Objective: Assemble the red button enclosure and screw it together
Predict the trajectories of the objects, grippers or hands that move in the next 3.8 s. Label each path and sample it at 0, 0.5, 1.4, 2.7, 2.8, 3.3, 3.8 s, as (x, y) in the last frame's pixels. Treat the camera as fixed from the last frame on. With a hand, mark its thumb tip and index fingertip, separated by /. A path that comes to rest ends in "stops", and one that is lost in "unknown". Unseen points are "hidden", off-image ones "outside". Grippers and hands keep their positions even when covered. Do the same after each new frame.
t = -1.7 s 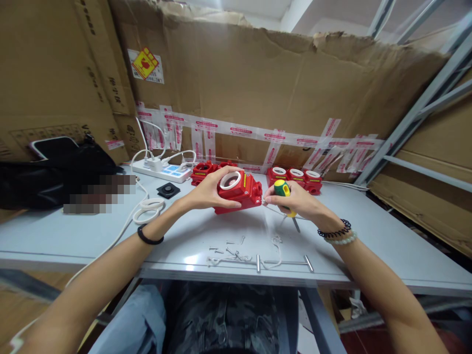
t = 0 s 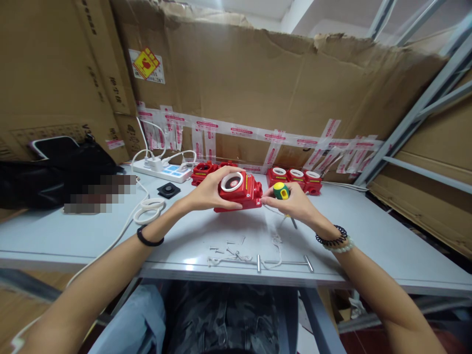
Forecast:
left hand: (241, 208)/(245, 173) (242, 201)/(250, 177) (246, 207)/(246, 172) (244, 196)/(248, 173) (244, 196)/(247, 172) (244, 199)/(246, 170) (245, 201)/(245, 168)
right hand: (261, 201)/(264, 201) (261, 198)/(265, 203) (273, 202)/(265, 200) (265, 204)/(271, 195) (266, 202)/(269, 198) (270, 194)/(269, 189) (269, 197)/(268, 196)

